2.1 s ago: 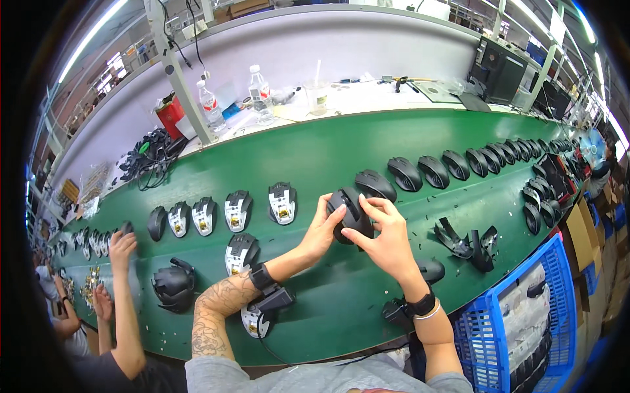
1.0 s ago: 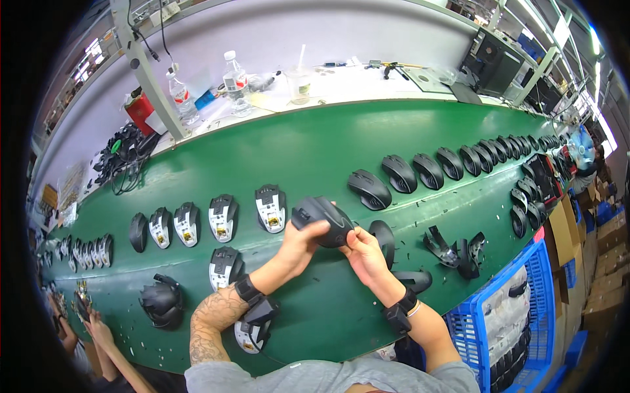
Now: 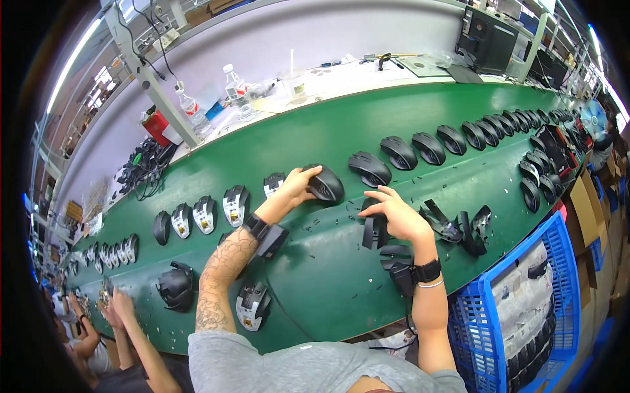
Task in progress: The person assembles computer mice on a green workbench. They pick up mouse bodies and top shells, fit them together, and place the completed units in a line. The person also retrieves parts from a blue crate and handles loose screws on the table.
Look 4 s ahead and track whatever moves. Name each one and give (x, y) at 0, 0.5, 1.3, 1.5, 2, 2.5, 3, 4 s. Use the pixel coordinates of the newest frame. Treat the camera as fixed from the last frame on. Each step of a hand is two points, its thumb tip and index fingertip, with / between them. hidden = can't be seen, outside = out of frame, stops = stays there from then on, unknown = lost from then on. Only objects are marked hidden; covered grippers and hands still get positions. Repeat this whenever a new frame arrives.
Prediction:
black computer mouse: (324, 184) (311, 159) stops
black and white mouse body: (274, 184) (274, 184) (274, 184) (293, 190) (305, 201) (313, 201) (302, 195) (309, 195)
black mouse top shell: (374, 229) (350, 193) (347, 188) (348, 187) (330, 204) (329, 205) (314, 199) (318, 195)
left hand: (320, 166)/(318, 167) (336, 188)/(343, 195) (299, 200)/(283, 172) (305, 203)/(288, 170) (301, 185)/(318, 187) (327, 203)/(321, 196) (317, 203)/(304, 182) (304, 186)/(316, 190)
right hand: (393, 225)/(363, 213) (353, 213)/(357, 178) (345, 211)/(345, 188) (347, 207)/(347, 180) (326, 220)/(345, 192) (324, 226)/(338, 195) (342, 205)/(335, 209) (395, 259)/(402, 234)

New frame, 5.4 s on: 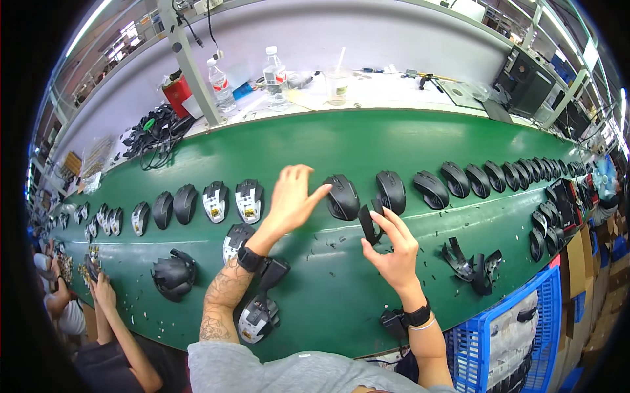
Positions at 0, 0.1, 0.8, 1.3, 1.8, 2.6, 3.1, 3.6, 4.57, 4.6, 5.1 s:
black and white mouse body: (280, 200) (280, 200) (343, 208) (353, 211) stops
left hand: (326, 190)/(309, 175) (312, 191)/(283, 169) (343, 198)/(338, 189) (351, 247)/(344, 185) (353, 247)/(341, 182) (351, 244)/(339, 181) (358, 245)/(335, 180) (356, 245)/(338, 179) (353, 245)/(338, 181) (352, 244)/(338, 181) (350, 239)/(338, 188)
right hand: (368, 240)/(376, 212) (371, 238)/(376, 214) (364, 238)/(385, 204) (367, 237)/(389, 202) (366, 239)/(387, 204) (362, 245)/(384, 206) (368, 239)/(389, 203) unknown

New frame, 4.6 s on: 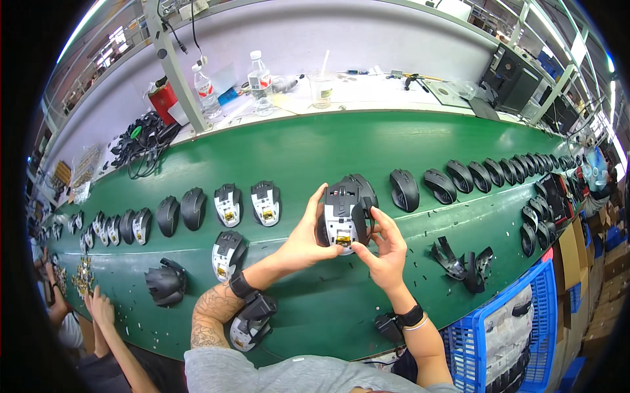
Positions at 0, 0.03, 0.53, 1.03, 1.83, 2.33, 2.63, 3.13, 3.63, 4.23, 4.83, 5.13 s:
black and white mouse body: (342, 217) (342, 217) (340, 214) (345, 224) (351, 225) (366, 226) (350, 213) (373, 200) stops
black and white mouse body: (265, 202) (265, 202) (265, 202) (265, 202) (265, 202) (265, 202) (265, 202) (265, 202) (265, 202) (265, 202) (328, 208) (344, 219)
black mouse top shell: (361, 223) (360, 223) (348, 228) (353, 228) (359, 230) (375, 231) (358, 217) (377, 204) stops
black mouse top shell: (448, 258) (448, 258) (448, 258) (448, 258) (448, 258) (448, 258) (448, 258) (378, 230) (373, 223) (377, 217) (349, 218) (354, 222)
left hand: (341, 248)/(324, 185) (341, 248)/(324, 185) (338, 243)/(325, 192) (349, 235)/(329, 211) (326, 218)/(323, 207) (323, 208)/(331, 208) (332, 198)/(326, 193) (365, 222)/(370, 207) (362, 208)/(367, 211) (299, 208)/(280, 177) (322, 198)/(316, 184) (337, 210)/(339, 199)
right hand: (355, 245)/(374, 209) (354, 245)/(373, 209) (342, 250)/(369, 218) (343, 247)/(364, 213) (355, 232)/(346, 233) (357, 226)/(349, 226) (405, 246)/(421, 218) (386, 237)/(384, 223) (367, 236)/(383, 202) (366, 231)/(372, 212) (341, 246)/(367, 213) (341, 242)/(368, 212)

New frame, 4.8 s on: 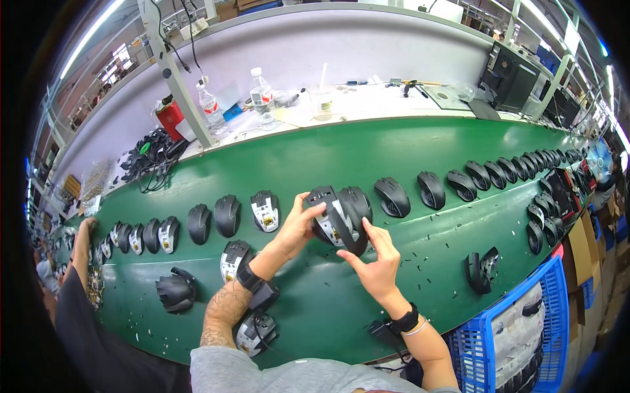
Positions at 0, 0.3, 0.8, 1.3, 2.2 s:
black and white mouse body: (328, 216) (343, 225) (345, 228) (334, 220) (341, 226)
left hand: (322, 207)/(317, 193) (337, 218)/(339, 207) (339, 222)/(337, 210) (340, 230)/(321, 202) (320, 209)/(337, 216)
right hand: (342, 252)/(365, 219) (342, 249)/(366, 218) (342, 253)/(360, 219) (359, 233)/(356, 226) (366, 226)/(359, 239)

